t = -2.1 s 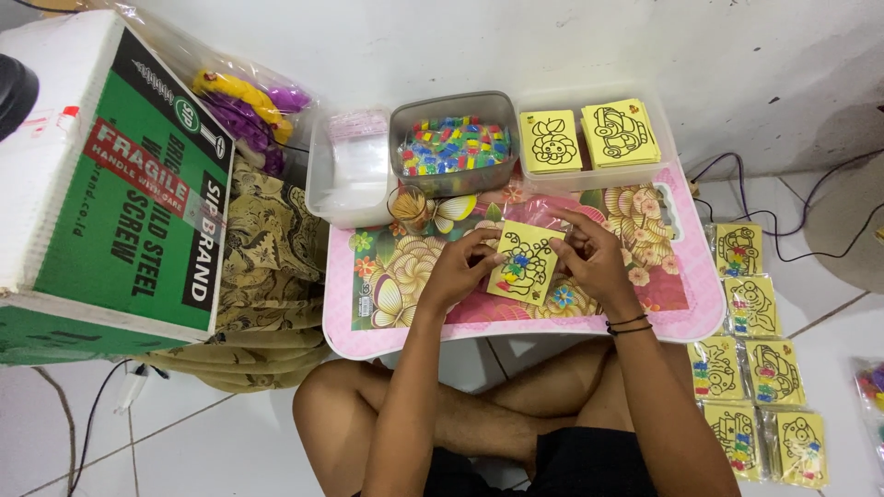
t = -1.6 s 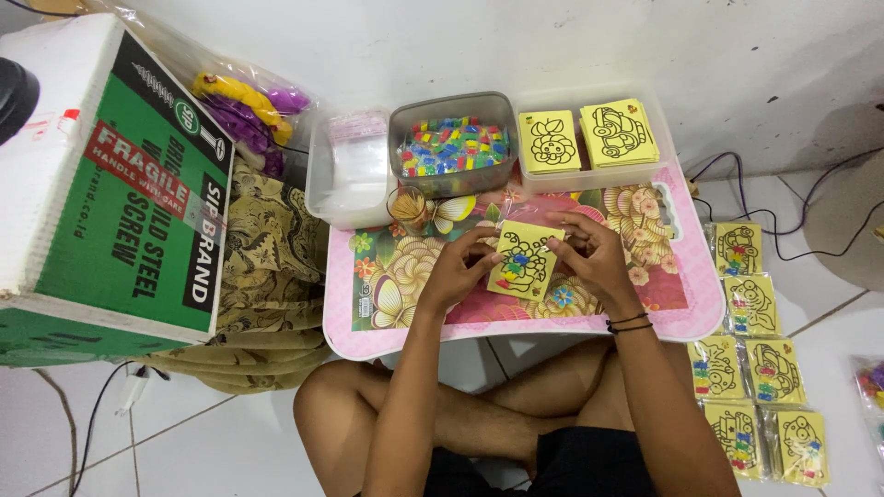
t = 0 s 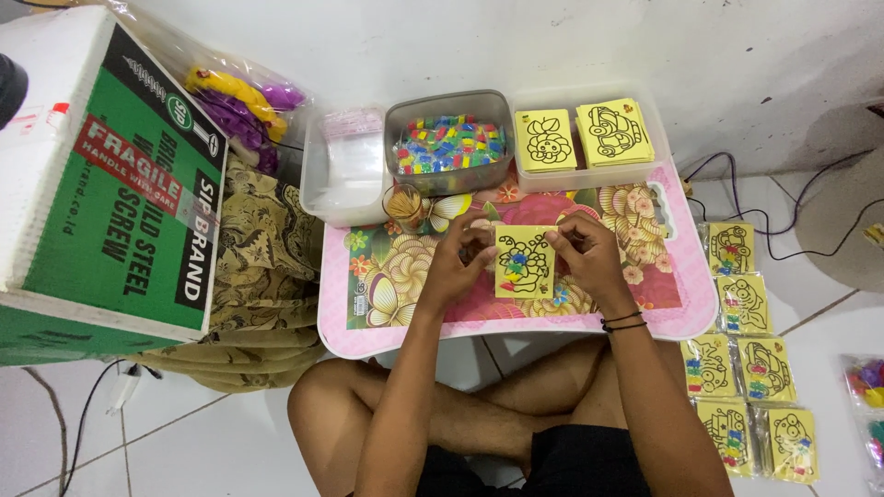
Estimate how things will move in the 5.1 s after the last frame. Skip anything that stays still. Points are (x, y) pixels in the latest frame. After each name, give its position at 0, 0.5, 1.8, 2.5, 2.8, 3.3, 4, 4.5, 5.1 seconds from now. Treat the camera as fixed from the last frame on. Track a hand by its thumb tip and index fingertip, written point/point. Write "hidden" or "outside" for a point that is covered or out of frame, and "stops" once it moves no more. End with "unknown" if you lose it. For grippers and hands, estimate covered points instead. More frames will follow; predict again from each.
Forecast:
bagged yellow crab card kit: (525, 261) (526, 261) (523, 242) (515, 245) (515, 245) (515, 240) (522, 249) (559, 234) (743, 280)
left hand: (494, 247)/(487, 217) (499, 250)/(501, 240) (496, 251)/(494, 225) (490, 249)/(490, 223) (488, 251)/(485, 224) (486, 248)/(484, 220) (494, 252)/(501, 221) (492, 248)/(501, 237) (498, 251)/(508, 248)
right hand: (550, 230)/(556, 240) (552, 231)/(555, 237) (542, 243)/(548, 224) (540, 248)/(540, 209) (530, 270)/(528, 225) (530, 270)/(526, 220) (547, 243)/(538, 225) (579, 224)/(574, 208) (754, 277)/(762, 255)

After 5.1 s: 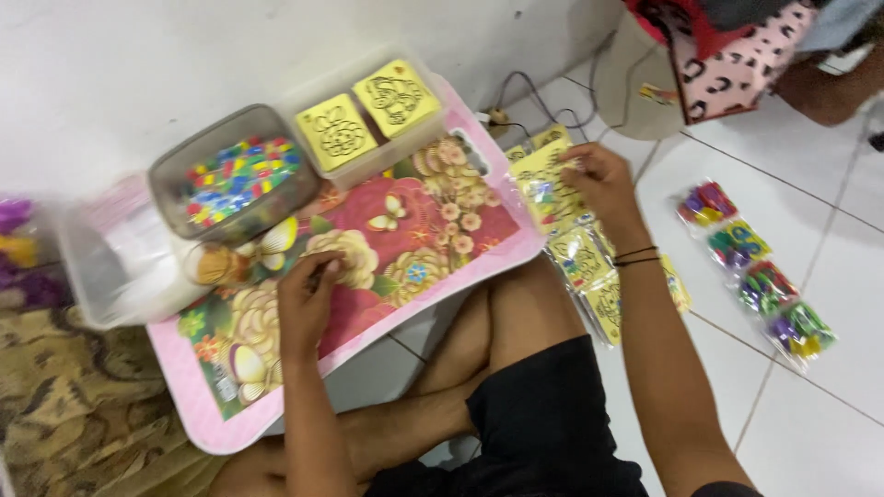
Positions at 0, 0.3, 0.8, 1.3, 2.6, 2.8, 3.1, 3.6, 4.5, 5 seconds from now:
bagged yellow crab card kit: (550, 185) (668, 223) (662, 277) (653, 277) (645, 285) stops
left hand: (336, 262)/(345, 254) (336, 263)/(343, 255) (334, 265)/(341, 259) (332, 265)/(339, 258) (331, 266)/(338, 258) (328, 266)/(336, 258) (328, 265)/(338, 257) (331, 262)/(338, 255) (319, 262)/(318, 245) (348, 258)/(331, 233)
right hand: (560, 177)/(558, 156) (672, 216)/(681, 197) (665, 279)/(670, 262) (627, 294)/(634, 270) (629, 253)/(641, 228) (606, 238)/(624, 209) (603, 253)/(617, 216) (597, 184)/(621, 138) (138, 276)/(74, 256) (157, 253)/(132, 256)

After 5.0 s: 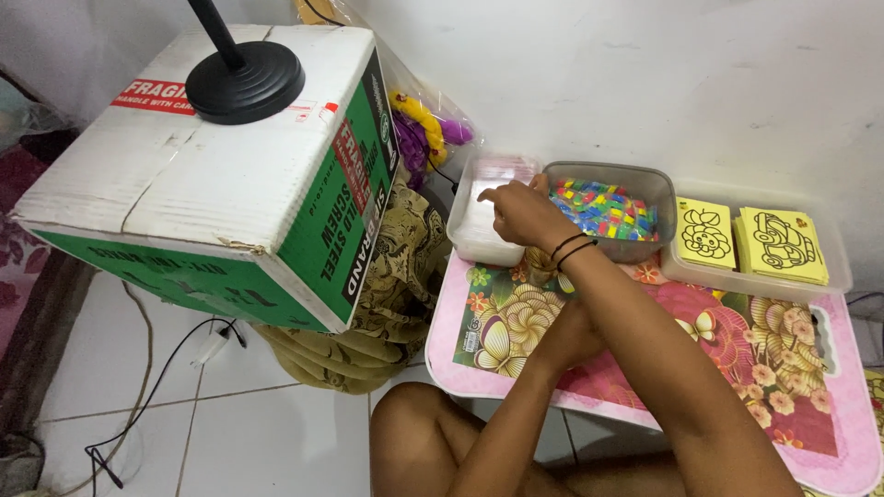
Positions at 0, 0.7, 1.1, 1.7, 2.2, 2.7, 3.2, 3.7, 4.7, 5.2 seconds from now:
clear plastic bag: (495, 193) (627, 289) (627, 343) (632, 326) (645, 322) (642, 326) (638, 323) (639, 334) (634, 340) (634, 340)
yellow car picture card: (783, 243) (783, 243) (783, 243) (783, 243) (783, 243) (783, 243) (783, 243) (783, 243) (762, 232) (768, 239)
left hand: (630, 329)/(626, 298) (599, 302)/(613, 304) (615, 312)/(621, 312) (625, 324)/(629, 318) (635, 329)/(638, 333) (632, 327)/(636, 326) (628, 330)/(627, 327) (632, 335)/(625, 325) stops
right hand: (502, 216)/(484, 206) (659, 316)/(658, 320) (637, 399)/(633, 391) (642, 329)/(639, 290) (659, 328)/(665, 277) (668, 319)/(657, 326) (665, 307)/(659, 338) (745, 303)/(722, 312) (765, 252)/(767, 256) (777, 229)/(783, 234)

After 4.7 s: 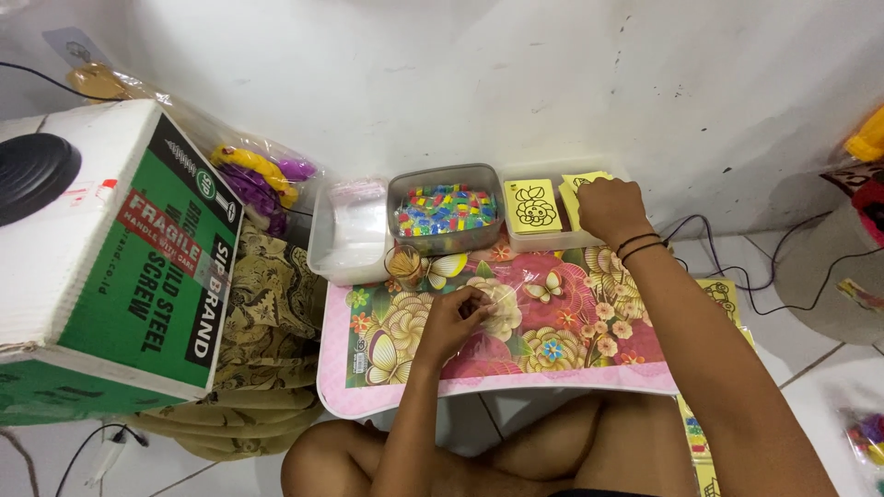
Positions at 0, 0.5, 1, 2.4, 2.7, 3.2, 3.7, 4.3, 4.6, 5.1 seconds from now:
clear plastic bag: (497, 315) (496, 316) (489, 316) (503, 307) (506, 300) (503, 313) (500, 319) (494, 324) (490, 339) (505, 276)
yellow car picture card: (583, 193) (575, 200) (576, 250) (521, 275) (509, 292) (502, 313) (499, 322) (493, 325) (489, 342) (500, 277)
left hand: (495, 310)/(490, 304) (494, 309)/(489, 305) (492, 309)/(486, 303) (490, 305)/(488, 303) (493, 303)/(491, 305) (490, 303)/(483, 309) (492, 303)/(485, 310) (486, 300)/(480, 302) (486, 302)/(480, 300) (463, 290)/(475, 299)
right hand: (588, 209)/(593, 211) (577, 190)/(584, 192) (615, 244)/(610, 226) (545, 260)/(550, 246) (536, 269)/(537, 260) (529, 273)/(523, 285) (517, 294)/(509, 286) (512, 312)/(507, 292) (514, 316)/(509, 305) (534, 269)/(536, 254)

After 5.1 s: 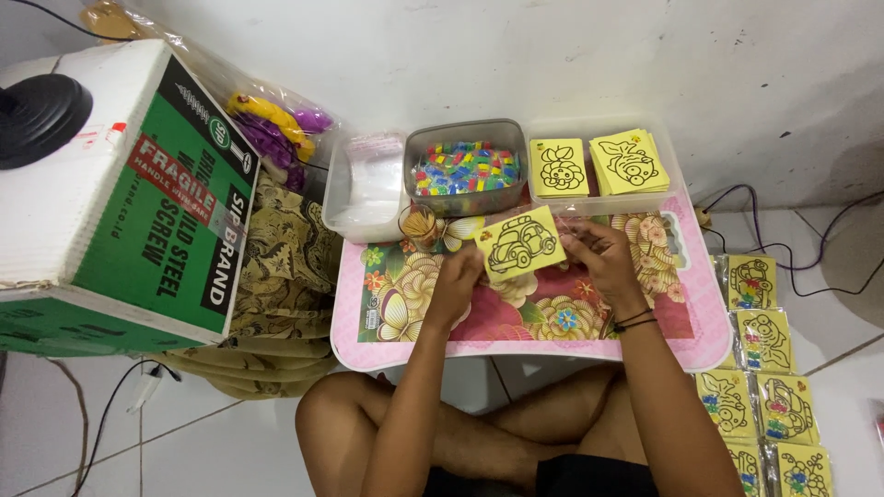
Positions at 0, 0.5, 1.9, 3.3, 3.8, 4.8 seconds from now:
strip of colored sand packets: hidden hidden hidden (481, 168) (538, 162) (554, 245)
left hand: (481, 257)/(493, 266) (494, 259)/(500, 253) (491, 261)/(496, 247) (494, 257)/(498, 260) (493, 260)/(496, 259) (505, 263)/(507, 271)
right hand: (558, 239)/(561, 223) (555, 245)/(553, 235) (598, 219)/(589, 235) (488, 190)/(486, 176) (526, 172)/(525, 159) (552, 253)/(570, 230)

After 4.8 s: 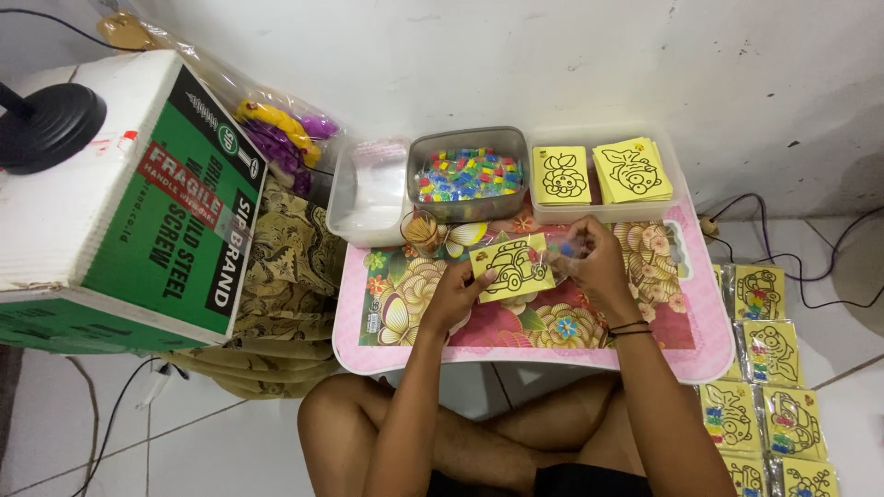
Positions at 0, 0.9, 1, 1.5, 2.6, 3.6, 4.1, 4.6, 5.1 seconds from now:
clear plastic bag: (522, 266) (512, 282) (512, 283) (518, 280) (523, 282) (510, 263) (503, 275) (496, 279) (507, 273)
yellow car picture card: (512, 268) (501, 284) (501, 285) (510, 280) (514, 282) (504, 263) (501, 275) (494, 279) (504, 273)
strip of colored sand packets: (551, 253) (509, 271) (508, 272) (504, 266) (506, 262) (492, 247) hidden hidden hidden
left hand: (501, 270)/(503, 279) (495, 273)/(499, 274) (501, 271)/(502, 282) (489, 272)/(497, 279) (487, 265)/(496, 281) (478, 255)/(490, 266) (481, 259)/(482, 276) (480, 258)/(472, 283) (485, 258)/(481, 280)
right hand: (549, 261)/(568, 238) (514, 271)/(514, 261) (524, 277)/(519, 265) (512, 270)/(520, 264) (520, 263)/(518, 254) (615, 209)/(614, 234) (442, 238)/(432, 225) (444, 240)/(437, 235) (448, 229)/(446, 227)

